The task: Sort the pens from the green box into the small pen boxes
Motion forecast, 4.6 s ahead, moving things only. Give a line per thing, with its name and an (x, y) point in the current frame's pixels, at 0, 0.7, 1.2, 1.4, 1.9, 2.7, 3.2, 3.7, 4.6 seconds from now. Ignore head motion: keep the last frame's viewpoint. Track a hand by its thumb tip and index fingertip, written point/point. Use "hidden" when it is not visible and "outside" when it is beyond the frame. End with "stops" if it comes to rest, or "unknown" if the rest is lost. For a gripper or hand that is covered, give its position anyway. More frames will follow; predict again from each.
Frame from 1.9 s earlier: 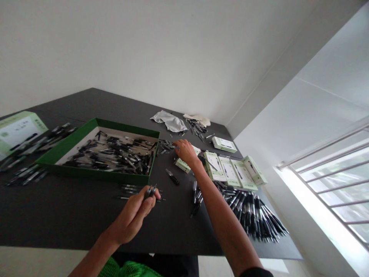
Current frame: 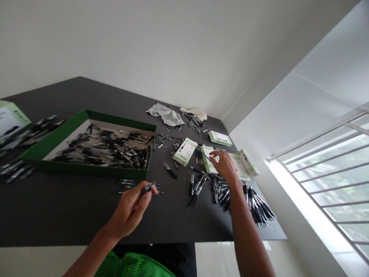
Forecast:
bunch of black pens: (147, 189) (146, 188) (143, 186) (143, 184) (147, 183) (146, 186) (148, 187) (150, 190) (152, 198)
small metal pen tip: hidden hidden hidden hidden (158, 168) (153, 179) hidden hidden hidden
left hand: (149, 194)/(153, 196) (147, 193)/(151, 196) (145, 190)/(150, 194) (145, 187)/(152, 191) (151, 187)/(156, 187) (151, 187)/(158, 185) (151, 190)/(158, 190) (153, 193)/(159, 194) (156, 200)/(164, 193)
right hand: (212, 156)/(209, 155) (176, 145)/(173, 145) (172, 150)/(173, 150) (171, 150)/(170, 152) (159, 167)/(157, 167) (153, 178)/(156, 177) (159, 185)/(152, 182) (161, 192)/(159, 184) (159, 194)/(171, 198)

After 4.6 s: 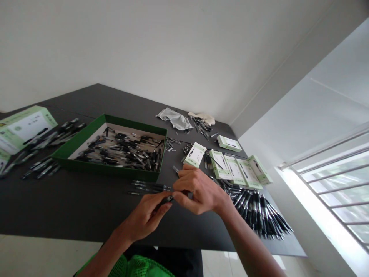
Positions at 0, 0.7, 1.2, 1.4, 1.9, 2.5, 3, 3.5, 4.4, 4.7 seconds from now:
bunch of black pens: (166, 200) (166, 201) (165, 202) (164, 202) (164, 196) (161, 190) (162, 188) (161, 191) stops
left hand: (169, 202)/(176, 196) (169, 203)/(177, 196) (168, 205)/(174, 199) (167, 205)/(174, 197) (166, 199)/(173, 197) (165, 193)/(171, 193) (165, 191)/(171, 186) (165, 193)/(172, 188) stops
right hand: (174, 196)/(184, 201) (179, 199)/(187, 203) (176, 200)/(187, 204) (171, 205)/(181, 207) (188, 145)/(185, 145) (185, 146)/(181, 145) (173, 184)/(173, 180) (167, 190)/(165, 186) (167, 195)/(167, 187) (168, 193)/(164, 187)

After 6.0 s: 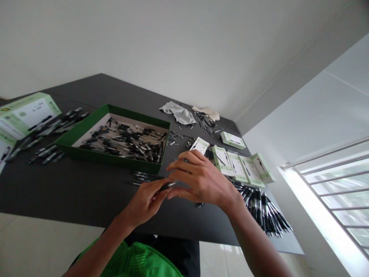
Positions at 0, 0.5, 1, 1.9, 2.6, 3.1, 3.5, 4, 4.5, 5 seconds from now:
bunch of black pens: (165, 186) (162, 187) (165, 187) (164, 191) (168, 190) (169, 193) (167, 193) (166, 189) (164, 188) (164, 183)
left hand: (167, 188)/(174, 183) (168, 188)/(174, 186) (168, 189)/(175, 183) (170, 191)/(176, 190) (169, 193)/(176, 187) (169, 197)/(175, 186) (167, 198)/(175, 191) (164, 195)/(172, 185) (165, 191)/(172, 194) (162, 187)/(167, 192)
right hand: (166, 191)/(167, 179) (168, 190)/(165, 182) (168, 193)/(168, 179) (170, 194)/(169, 188) (175, 191)/(168, 185) (173, 193)/(170, 191) (170, 195)/(163, 190) (166, 190)/(163, 188) (202, 179)/(195, 177) (190, 166)/(189, 165)

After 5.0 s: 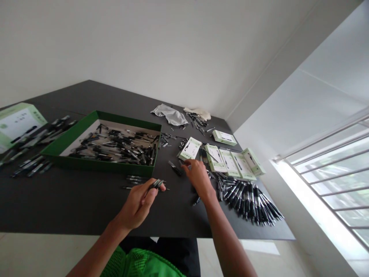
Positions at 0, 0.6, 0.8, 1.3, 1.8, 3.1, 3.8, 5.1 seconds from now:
clear pen cap: hidden (183, 162) (181, 169) (177, 180) (169, 182) hidden hidden hidden
left hand: (154, 189)/(160, 193) (159, 186)/(157, 189) (162, 186)/(159, 188) (164, 189)/(161, 191) (162, 189)/(159, 192) (159, 190)/(160, 191) (159, 190)/(161, 189) (157, 183)/(156, 187)
right hand: (183, 166)/(183, 165) (185, 166)/(182, 163) (185, 171)/(180, 168) (176, 182)/(170, 178) (169, 184)/(162, 181) (203, 166)/(200, 163) (180, 140)/(177, 139) (177, 154)/(171, 150)

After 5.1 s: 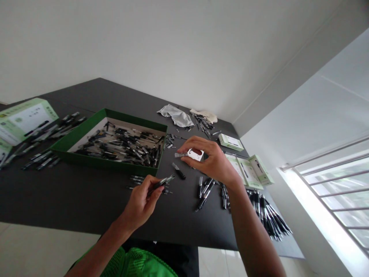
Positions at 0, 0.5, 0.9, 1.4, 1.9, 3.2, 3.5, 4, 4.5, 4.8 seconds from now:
bunch of black pens: (161, 183) (162, 183) (162, 184) (160, 185) (159, 185) (2, 111) (39, 124) (33, 131) hidden hidden
clear pen cap: (179, 155) (177, 177) (175, 178) hidden hidden hidden hidden hidden hidden hidden
left hand: (161, 186)/(159, 190) (162, 187)/(160, 191) (163, 188)/(162, 191) (160, 187)/(164, 190) (159, 187)/(166, 186) outside/(19, 119) (43, 129)/(40, 129) (40, 130)/(37, 133) (154, 201)/(167, 210) (177, 223)/(183, 227)
right hand: (183, 158)/(178, 154) (179, 177)/(169, 177) (174, 179)/(167, 179) (162, 184)/(162, 184) (160, 186)/(155, 183) (208, 157)/(201, 157) (205, 160)/(199, 160) (208, 159)/(201, 157) (231, 153)/(224, 151) (229, 154)/(223, 153)

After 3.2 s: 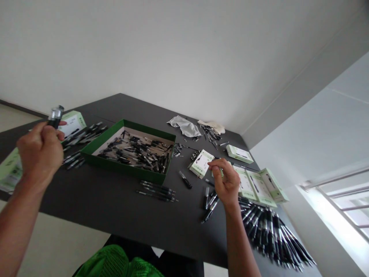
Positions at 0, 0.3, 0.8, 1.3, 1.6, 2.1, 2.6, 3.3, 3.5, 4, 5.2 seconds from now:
bunch of black pens: (54, 121) (74, 131) (69, 137) hidden hidden hidden hidden hidden hidden hidden hidden
left hand: (43, 131)/(63, 127) (76, 135)/(74, 135) (74, 136)/(71, 138) (162, 204)/(173, 215) (182, 231)/(187, 236) (184, 232)/(169, 243) (180, 224)/(173, 235) (181, 226)/(171, 236) (181, 229)/(172, 237) (183, 227)/(189, 227) (157, 199)/(164, 196)
right hand: (213, 166)/(206, 166) (211, 169)/(204, 168) (213, 167)/(207, 166) (236, 163)/(229, 161) (235, 164)/(229, 163) (221, 166)/(218, 167) (213, 167)/(212, 170) (189, 163)/(189, 162) (194, 164)/(193, 166) (184, 152)/(181, 149) (196, 160)/(193, 160)

